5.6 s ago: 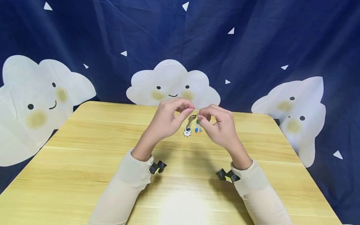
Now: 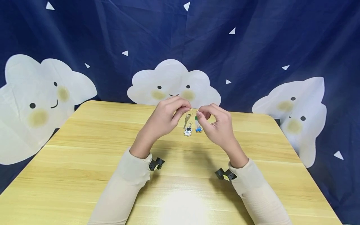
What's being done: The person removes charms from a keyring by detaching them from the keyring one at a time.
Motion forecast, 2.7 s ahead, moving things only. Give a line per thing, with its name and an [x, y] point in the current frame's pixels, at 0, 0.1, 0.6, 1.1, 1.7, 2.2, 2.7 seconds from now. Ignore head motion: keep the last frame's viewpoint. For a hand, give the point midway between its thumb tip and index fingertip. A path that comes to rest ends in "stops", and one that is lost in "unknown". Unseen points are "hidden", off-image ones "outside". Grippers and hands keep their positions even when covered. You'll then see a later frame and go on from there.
keyring with astronaut and colorful charms: [193, 126] [193, 126] [189, 128] [185, 133] [184, 132] [187, 131] [187, 130]
small silver key: [187, 120] [186, 120] [177, 123] [172, 132] [172, 135] [172, 134] [172, 132]
left hand: [189, 109] [188, 110] [179, 114] [173, 124] [172, 127] stops
right hand: [197, 114] [195, 114] [189, 120] [182, 129] [180, 126] stops

